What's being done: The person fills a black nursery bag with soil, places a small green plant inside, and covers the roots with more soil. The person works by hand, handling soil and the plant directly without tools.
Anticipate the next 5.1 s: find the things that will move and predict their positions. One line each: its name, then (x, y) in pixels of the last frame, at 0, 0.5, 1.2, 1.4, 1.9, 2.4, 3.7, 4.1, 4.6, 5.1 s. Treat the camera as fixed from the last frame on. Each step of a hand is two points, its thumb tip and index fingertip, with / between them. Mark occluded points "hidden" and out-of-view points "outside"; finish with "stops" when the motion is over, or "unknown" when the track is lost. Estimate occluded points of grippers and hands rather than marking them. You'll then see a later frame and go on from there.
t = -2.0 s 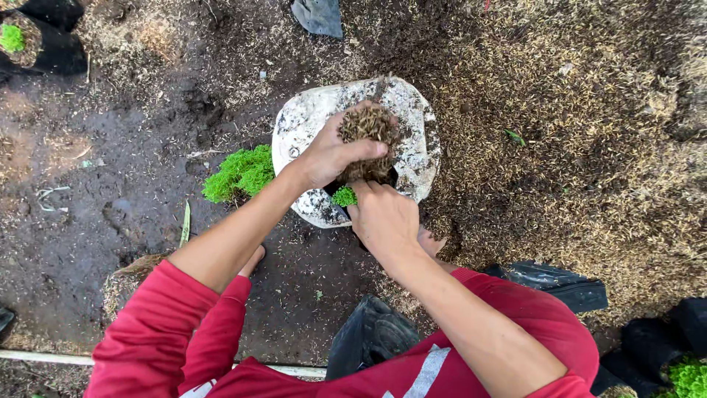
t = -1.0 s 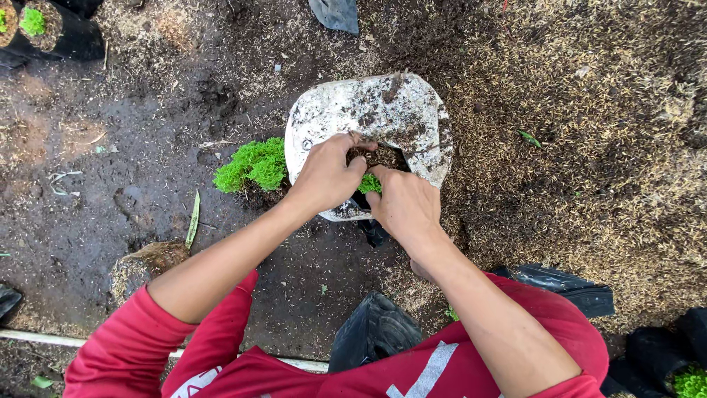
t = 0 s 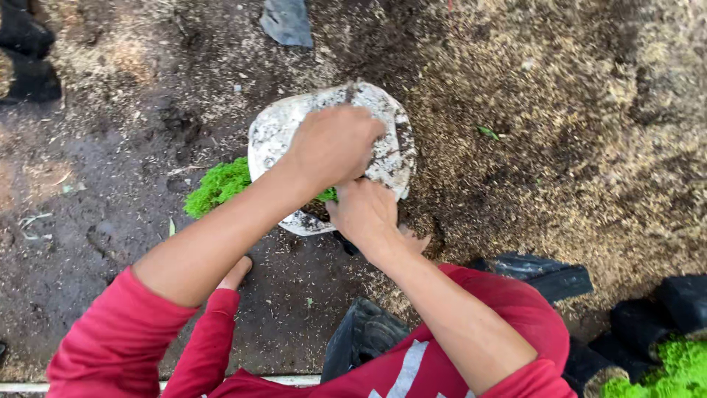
small green seedling: (327, 195) (315, 198) (328, 183) (329, 180) (327, 170) (325, 168) (314, 183) (319, 180) (319, 173) (319, 172)
left hand: (361, 152)/(375, 141) (445, 175)/(477, 171) (424, 121)/(431, 102) (330, 145)/(333, 129) (318, 202)/(320, 192) (316, 191)/(330, 194) (460, 192)/(490, 171) (479, 200)/(473, 180) (340, 240)/(339, 234) (324, 222)/(337, 217)
right hand: (333, 208)/(343, 199) (318, 227)/(325, 209) (327, 196)/(336, 174) (330, 194)/(343, 182) (328, 187)/(334, 173) (325, 186)/(338, 157) (327, 198)/(333, 188) (329, 195)/(333, 182) (329, 192)/(344, 185) (326, 194)/(344, 180)

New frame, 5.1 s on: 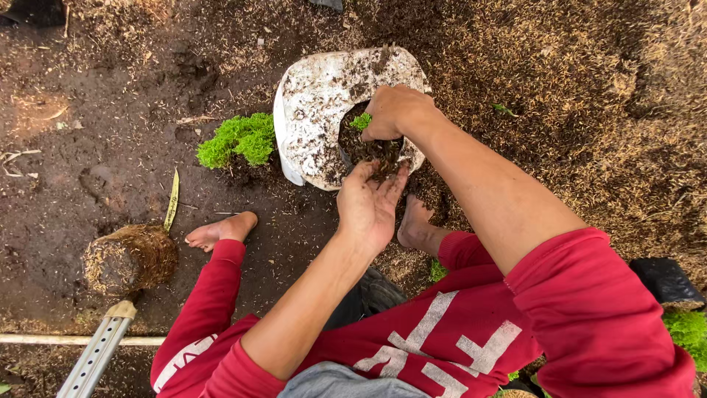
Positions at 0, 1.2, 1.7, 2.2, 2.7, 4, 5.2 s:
small green seedling: (360, 122) (363, 133) (362, 135) (366, 128) (365, 135) (365, 140) (372, 138)
left hand: (370, 163)/(380, 161) (460, 191)/(480, 164) (467, 170)/(479, 148) (456, 178)/(457, 179) (344, 76)/(349, 68) (345, 127)/(357, 117) (357, 149)/(359, 127)
right hand: (365, 143)/(381, 133) (368, 154)/(374, 145) (371, 151)/(373, 144) (369, 143)/(375, 138) (367, 152)/(371, 131) (370, 155)/(375, 135) (382, 153)/(381, 129)

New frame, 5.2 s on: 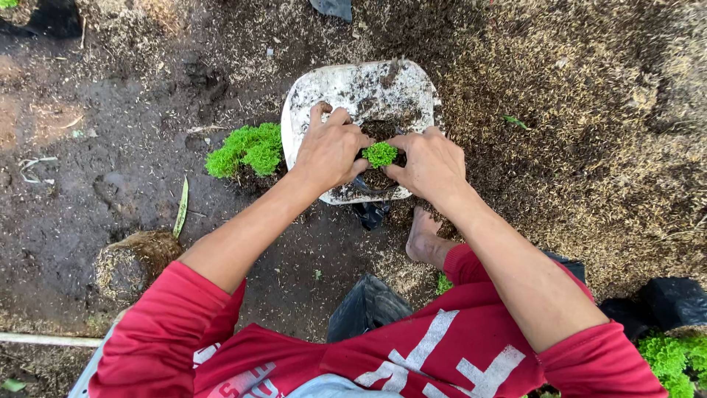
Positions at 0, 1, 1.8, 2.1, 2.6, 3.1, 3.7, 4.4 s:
small green seedling: (379, 155) (375, 150) (376, 150) (392, 144) (377, 150) (376, 152) stops
left hand: (364, 165)/(366, 142) (363, 163)/(363, 137) (351, 141)/(364, 133) (382, 136)/(379, 137) (357, 150)/(356, 143) (387, 198)/(379, 185) (431, 234)/(428, 222) (510, 149)/(493, 126)
right hand: (389, 170)/(388, 145) (392, 163)/(390, 141) (393, 163)/(392, 143) (390, 163)/(393, 144) (393, 163)/(391, 136) (393, 161)/(392, 135) (419, 164)/(401, 138) (458, 129)/(456, 107)

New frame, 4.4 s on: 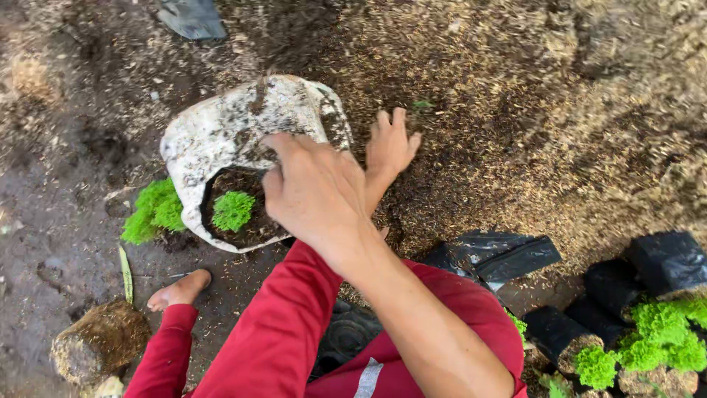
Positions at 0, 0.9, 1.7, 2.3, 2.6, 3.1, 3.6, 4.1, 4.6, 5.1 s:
small green seedling: (233, 210) (220, 201) (224, 194) (224, 196) (222, 198) (218, 198) (216, 199) (203, 209) stops
left hand: (423, 135)/(402, 110) (218, 265)/(230, 254) (185, 210)/(178, 192) (210, 228)/(161, 184) (224, 233)/(187, 193) (237, 238)/(196, 199) (252, 250)/(216, 206) (256, 257)/(190, 186) (251, 253)/(215, 217) (399, 229)/(398, 193)
right hand: (277, 170)/(273, 140) (209, 218)/(204, 203) (225, 214)/(211, 185) (226, 209)/(213, 184) (225, 209)/(215, 188) (228, 206)/(218, 187) (229, 206)/(221, 188) (236, 224)/(212, 166) (245, 211)/(214, 170) (237, 229)/(206, 192)

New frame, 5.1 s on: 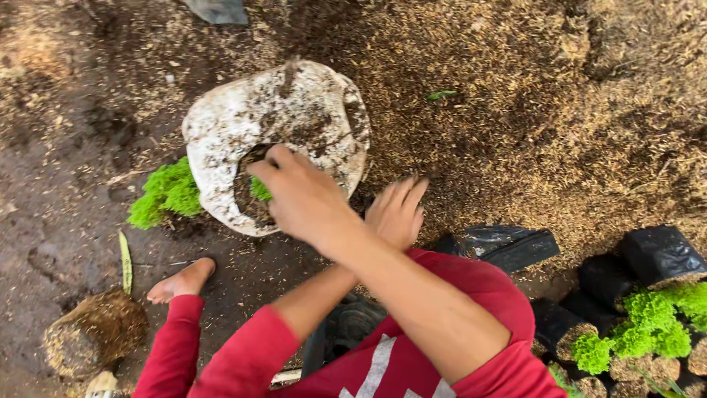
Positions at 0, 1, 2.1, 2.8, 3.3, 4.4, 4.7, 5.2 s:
left hand: (421, 214)/(423, 179) (347, 243)/(353, 237) (259, 144)/(265, 126) (277, 152)/(298, 153) (245, 160)/(257, 153) (402, 212)/(410, 181) (408, 148)/(417, 120) (395, 180)/(397, 174)
right hand: (278, 205)/(252, 166) (259, 192)/(257, 162) (260, 204)/(254, 176) (258, 206)/(251, 175) (282, 164)/(270, 148) (359, 80)/(350, 58) (349, 109)/(339, 84) (296, 200)/(280, 154)

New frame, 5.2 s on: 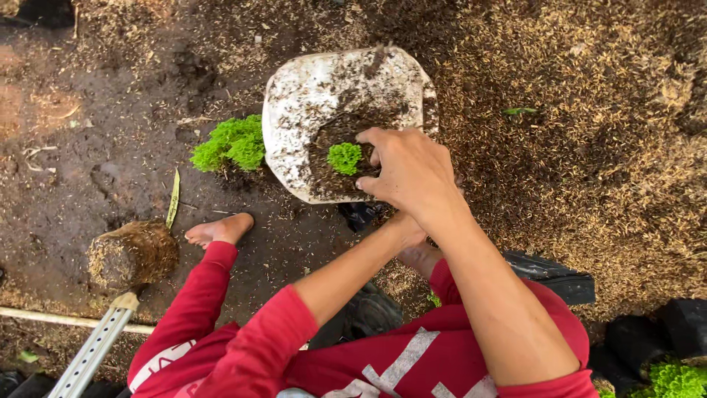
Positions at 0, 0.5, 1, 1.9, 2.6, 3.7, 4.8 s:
left hand: (454, 191)/(455, 185) (342, 216)/(340, 212) (332, 195)/(334, 175) (367, 218)/(351, 179) (387, 218)/(378, 178) (326, 177)/(313, 149) (332, 180)/(344, 134)
right hand: (367, 184)/(363, 137) (350, 165)/(351, 139) (347, 161)/(351, 134) (350, 161)/(354, 136) (348, 164)/(353, 136) (370, 175)/(366, 136) (364, 176)/(363, 130)

